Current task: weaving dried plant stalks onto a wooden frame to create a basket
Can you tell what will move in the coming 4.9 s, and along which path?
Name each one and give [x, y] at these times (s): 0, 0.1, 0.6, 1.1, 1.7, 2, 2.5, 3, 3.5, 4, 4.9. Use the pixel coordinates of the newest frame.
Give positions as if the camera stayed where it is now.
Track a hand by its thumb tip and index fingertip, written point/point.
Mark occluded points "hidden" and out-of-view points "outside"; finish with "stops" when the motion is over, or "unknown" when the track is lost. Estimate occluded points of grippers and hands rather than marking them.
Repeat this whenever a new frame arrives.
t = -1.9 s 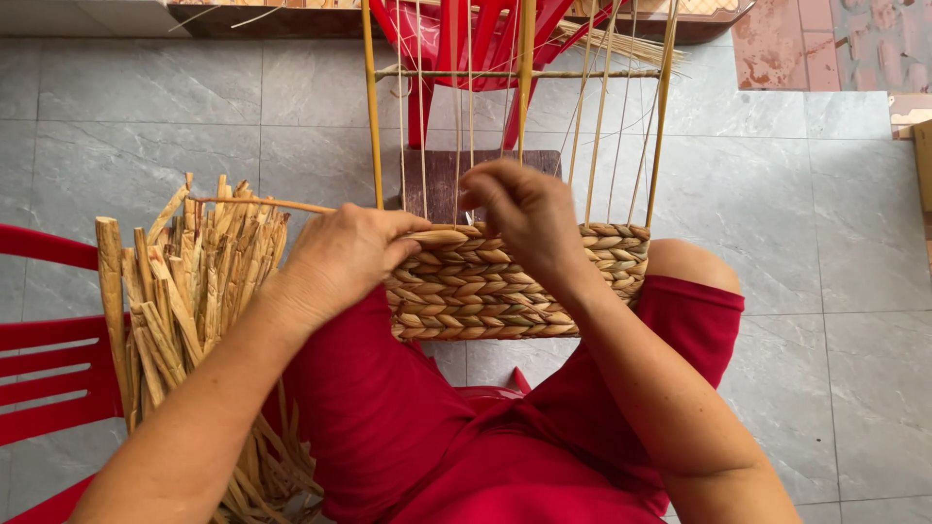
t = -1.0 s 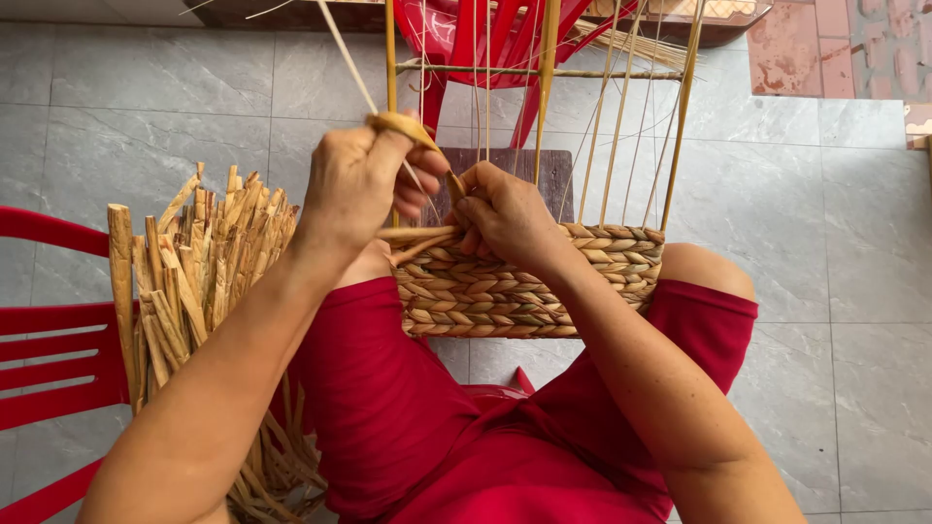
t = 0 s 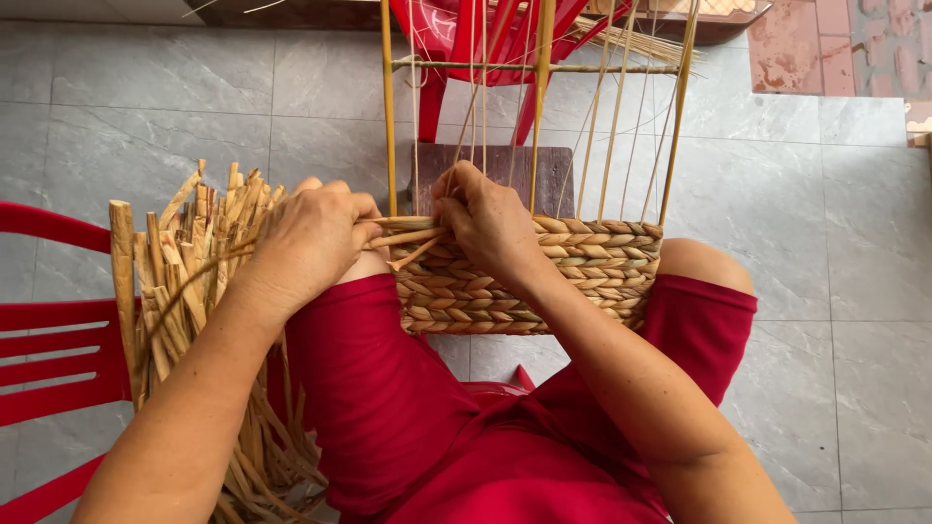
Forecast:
partly woven basket on wooden frame: [532, 230] [531, 230] [531, 231] [532, 230] [535, 229] [534, 225] [530, 221] [537, 221] [543, 221] stops
curved dried stalk: [245, 247] [236, 247] [243, 250] [237, 264] [267, 257] [282, 254] [279, 251] [286, 244] [295, 234] [302, 235] [322, 237]
short dried stalk: [408, 237] [408, 237] [412, 173] [416, 106] [307, 193] [338, 205] [324, 206] [327, 200] [337, 186] [342, 196] [355, 226]
long dried stalk: hidden hidden hidden hidden hidden hidden [186, 339] [141, 353] [271, 335] [274, 331] [321, 265]
left hand: [386, 235]/[375, 225] [396, 237]/[381, 220] [399, 235]/[395, 220] [418, 180]/[423, 183] [393, 227]/[376, 224] [257, 158]/[256, 132] [175, 229]/[130, 232] [88, 98]/[124, 96] [413, 240]/[403, 248] [414, 248]/[409, 252] [424, 225]/[413, 247]
right hand: [437, 199]/[443, 192] [439, 198]/[444, 192] [414, 238]/[409, 218] [433, 205]/[440, 192] [418, 218]/[423, 199] [425, 205]/[433, 196] [423, 202]/[433, 194] [427, 192]/[434, 184] [431, 189]/[437, 180] [435, 192]/[443, 187] [436, 195]/[437, 189]

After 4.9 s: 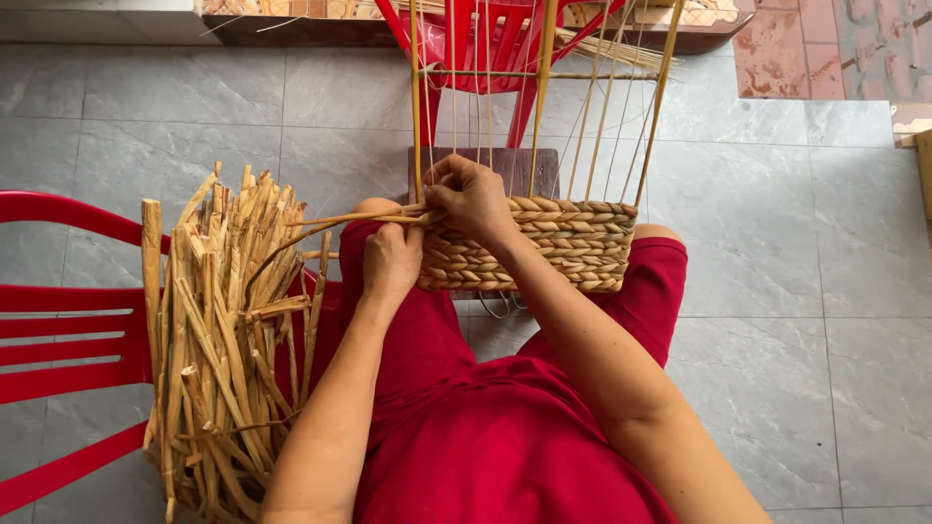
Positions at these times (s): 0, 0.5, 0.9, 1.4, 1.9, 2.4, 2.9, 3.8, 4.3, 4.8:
curved dried stalk: [323, 226] [323, 223] [322, 221] [290, 251] [296, 254] [292, 253] [295, 258] [296, 258] [295, 269] [348, 201]
short dried stalk: [354, 217] [354, 210] [358, 206] [411, 208] [322, 248] [318, 245] hidden hidden hidden hidden
long dried stalk: [323, 255] [318, 251] [320, 252] [264, 299] [270, 299] [277, 297] [281, 299] [255, 266] [267, 256] [250, 259]
left hand: [418, 218]/[408, 239] [421, 217]/[409, 233] [422, 221]/[412, 238] [389, 181]/[393, 158] [419, 187]/[418, 184] [416, 203]/[417, 194] [413, 194]/[422, 186] [426, 216]/[425, 210] [432, 222]/[426, 218] [398, 219]/[390, 205]
right hand: [427, 189]/[429, 183] [432, 182]/[434, 181] [434, 183]/[436, 184] [431, 186]/[433, 189] [429, 187]/[432, 189] [428, 191]/[431, 194] [430, 188]/[433, 192] [456, 234]/[461, 232] [443, 204]/[451, 201] [437, 189]/[438, 188]

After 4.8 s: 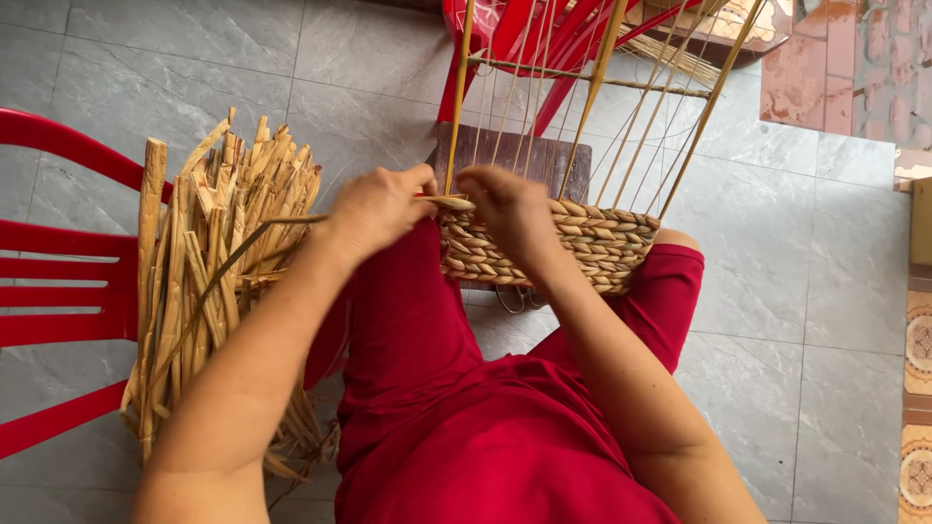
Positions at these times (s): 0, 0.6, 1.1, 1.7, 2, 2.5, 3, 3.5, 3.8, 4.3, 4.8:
curved dried stalk: [383, 173] [463, 94] [428, 121] [328, 181] [329, 185] [328, 203] [445, 87] [438, 90] [431, 124] [442, 152] [457, 97]
short dried stalk: hidden hidden [392, 238] [392, 236] [372, 191] [377, 171] [434, 150] [486, 131] hidden hidden hidden
long dried stalk: [269, 223] [213, 238] [292, 274] [283, 255] [284, 221] [202, 184] [326, 85] [422, 74] [484, 124] [548, 168] [494, 354]
left hand: [429, 200]/[422, 184] [442, 165]/[444, 150] [400, 156]/[395, 167] [418, 269]/[421, 264] [447, 204]/[450, 208] [429, 197]/[432, 194] [447, 176]/[441, 180] [446, 173]/[450, 173] [443, 190]/[465, 185] [448, 198]/[449, 182] [462, 193]/[464, 187]
right hand: [477, 174]/[477, 173] [467, 177]/[475, 164] [457, 172]/[453, 171] [416, 172]/[424, 178] [402, 161]/[415, 160] [408, 167]/[413, 169] [456, 190]/[449, 185] [478, 179]/[478, 151] [472, 180]/[478, 142] [469, 229]/[477, 218] [506, 352]/[497, 354]

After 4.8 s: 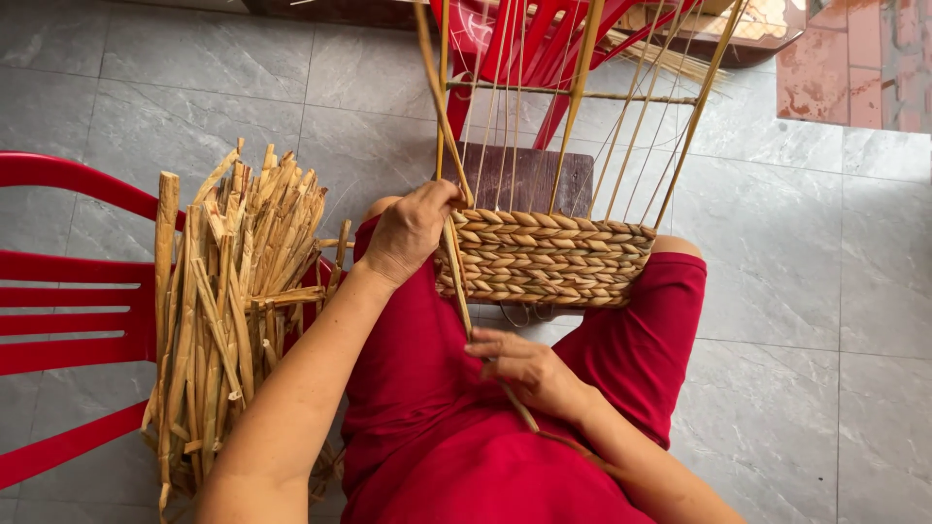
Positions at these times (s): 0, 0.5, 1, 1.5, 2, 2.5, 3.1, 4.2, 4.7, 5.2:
curved dried stalk: [440, 109] [391, 147] [600, 202] [532, 190] [567, 229] [603, 236] [494, 231] [507, 231] [519, 211] [581, 116]
long dried stalk: [488, 357] [547, 392] [592, 364] [588, 366] [686, 337] [677, 305] [625, 150] [632, 234] [646, 261] [626, 276]
left hand: [451, 201]/[452, 194] [446, 205]/[440, 191] [453, 196]/[454, 193] [458, 186]/[458, 188] [461, 184]/[474, 182] [458, 191]/[465, 190] [467, 196]/[464, 190] [469, 190]/[462, 172] [484, 204]/[488, 196] [483, 196]/[481, 195]
right hand: [502, 355]/[492, 356] [456, 195]/[466, 178] [522, 200]/[510, 179] [522, 196]/[519, 199] [515, 220]/[522, 210] [482, 229]/[485, 206] [497, 182]/[487, 172] [522, 210]/[532, 202] [535, 215]/[529, 208] [527, 166]/[519, 161]

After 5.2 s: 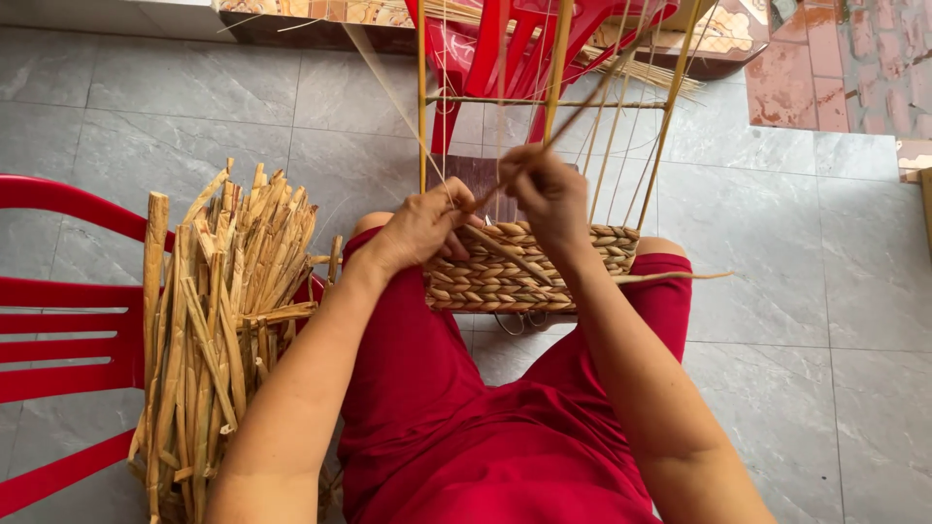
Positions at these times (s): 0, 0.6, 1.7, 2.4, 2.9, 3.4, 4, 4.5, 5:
curved dried stalk: [561, 128] [535, 219] [612, 218] [612, 218] [612, 218] [565, 178] [551, 215] [548, 225] [543, 227]
long dried stalk: [612, 279] [563, 303] [635, 165] [637, 260] [640, 251] [655, 282] [565, 312] [567, 301] [562, 290]
left hand: [470, 208]/[469, 206] [483, 202]/[489, 201] [494, 212]/[489, 203] [503, 207]/[506, 208] [503, 204]/[498, 190] [516, 213]/[510, 214] [519, 215]/[517, 214] [501, 195]/[505, 184] [277, 230]/[266, 233]
right hand: [512, 177]/[504, 172] [541, 222]/[553, 219] [511, 202]/[509, 183] [511, 227]/[518, 208] [518, 253]/[525, 248] [543, 217]/[540, 203] [548, 213]/[544, 201] [550, 227]/[569, 232] [549, 226]/[567, 227]

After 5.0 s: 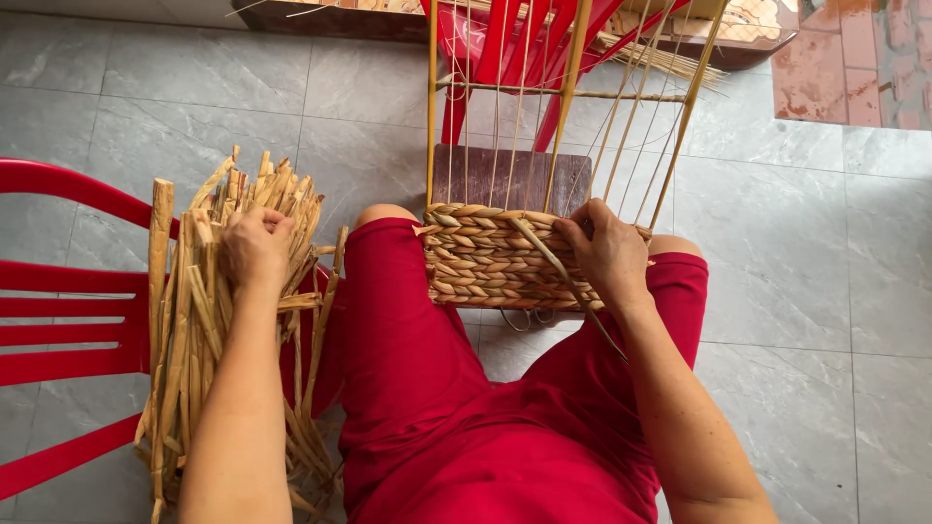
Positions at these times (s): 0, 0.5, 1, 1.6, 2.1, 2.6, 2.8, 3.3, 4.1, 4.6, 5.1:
long dried stalk: [571, 284] [571, 284] [571, 284] [571, 284] [580, 295] [606, 333] [599, 327] [595, 347] [686, 196] [650, 95] [564, 148]
thick dried stalk with bent tip: [262, 269] [273, 222] [287, 203] [291, 8] [501, 162] [589, 232] [589, 230] [671, 248] [676, 261] [666, 256] [670, 275]
left hand: [287, 222]/[276, 225] [271, 159]/[268, 159] [305, 107]/[310, 102] [544, 85]/[545, 83] [574, 245]/[582, 225] [530, 206]/[530, 196] [527, 210]/[523, 205] [525, 218]/[531, 199] [537, 215]/[529, 213] [536, 206]/[526, 202] [539, 206]/[543, 203]
right hand: [560, 221]/[579, 222] [559, 222]/[578, 225] [558, 222]/[577, 226] [561, 222]/[578, 225] [667, 223]/[654, 209] unknown

